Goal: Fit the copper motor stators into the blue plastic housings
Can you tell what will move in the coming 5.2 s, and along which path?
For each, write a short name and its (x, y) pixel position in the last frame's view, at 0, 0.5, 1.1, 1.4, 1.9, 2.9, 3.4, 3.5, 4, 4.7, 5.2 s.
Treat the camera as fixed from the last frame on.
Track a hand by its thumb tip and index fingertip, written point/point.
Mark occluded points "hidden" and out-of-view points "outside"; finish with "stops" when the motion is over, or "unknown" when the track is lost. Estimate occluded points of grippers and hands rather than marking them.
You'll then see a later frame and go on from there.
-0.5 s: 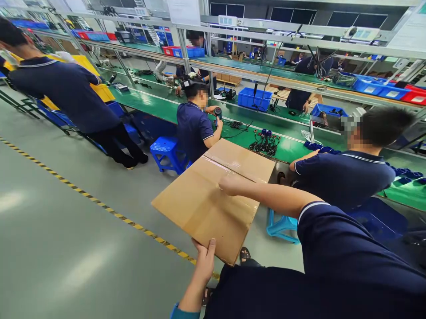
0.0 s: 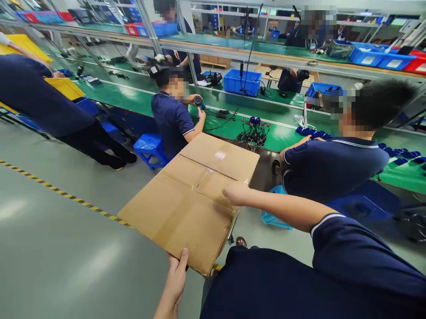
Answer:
large cardboard box: (192, 199) (193, 197) (193, 197) (193, 197) (193, 197) (208, 196) (200, 194) (202, 191) (205, 194) (207, 194) (204, 199)
small metal cutter blade: hidden (258, 190) (250, 180) (240, 195) hidden hidden hidden hidden hidden hidden hidden
right hand: (231, 200)/(229, 201) (260, 198)/(258, 200) (251, 181)/(250, 185) (243, 197)/(242, 200) unknown

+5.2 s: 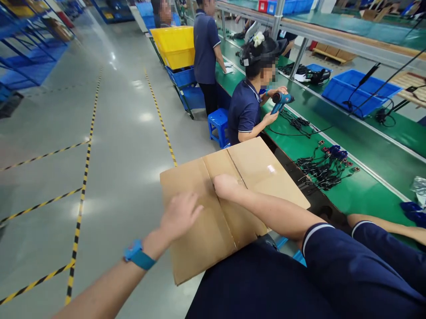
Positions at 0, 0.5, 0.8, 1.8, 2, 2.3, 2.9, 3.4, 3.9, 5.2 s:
large cardboard box: (223, 202) (226, 203) (223, 205) (219, 203) (202, 211) (201, 209) (224, 202) (227, 208) (227, 204) (226, 198)
small metal cutter blade: hidden hidden hidden (229, 169) (228, 163) (227, 153) (225, 136) (224, 121) (244, 122) hidden
left hand: (201, 207)/(199, 200) (187, 193)/(189, 189) (225, 203)/(220, 199) (219, 198)/(204, 202) (158, 210)/(139, 216) (153, 249)/(142, 243) (240, 169)/(244, 176) (242, 169)/(240, 171) (252, 187)/(251, 190) (231, 194)/(231, 185)
right hand: (219, 191)/(218, 191) (236, 213)/(237, 212) (223, 176)/(232, 170) (224, 179)/(231, 172) (224, 178)/(232, 172) (231, 171)/(235, 171) (247, 142)/(249, 146) (225, 138)/(221, 141) (239, 137)/(237, 139) unknown

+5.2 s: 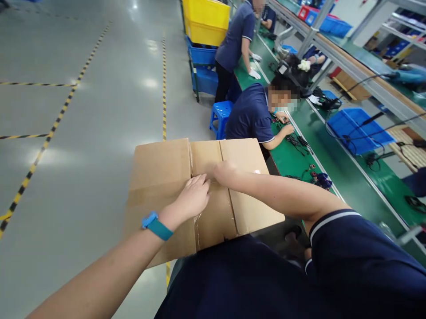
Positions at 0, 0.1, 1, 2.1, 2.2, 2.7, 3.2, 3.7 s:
large cardboard box: (203, 195) (202, 197) (185, 186) (231, 200) (242, 198) (242, 189) (233, 192) (224, 195)
small metal cutter blade: hidden hidden (252, 237) (241, 236) hidden hidden hidden (282, 222)
left hand: (208, 193)/(212, 183) (208, 196)/(211, 182) (227, 185)/(230, 183) (296, 157)/(288, 166) (305, 157)/(291, 165) (251, 179)/(254, 168) (246, 179)/(244, 180) (243, 178)/(240, 175)

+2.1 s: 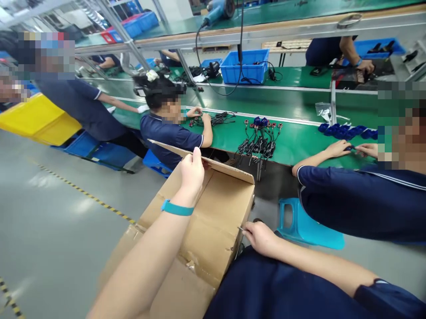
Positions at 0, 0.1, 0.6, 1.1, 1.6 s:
large cardboard box: (190, 232) (194, 222) (200, 208) (203, 213) (202, 221)
small metal cutter blade: (241, 229) hidden hidden hidden (263, 179)
left hand: (198, 148)/(202, 159) (202, 141)/(204, 156) (207, 187)/(201, 177) (203, 192)/(205, 192) (200, 194)/(199, 194)
right hand: (245, 231)/(247, 237) (253, 209)/(253, 215) (252, 152)/(251, 153) (255, 151)/(258, 155) (253, 163)/(259, 165)

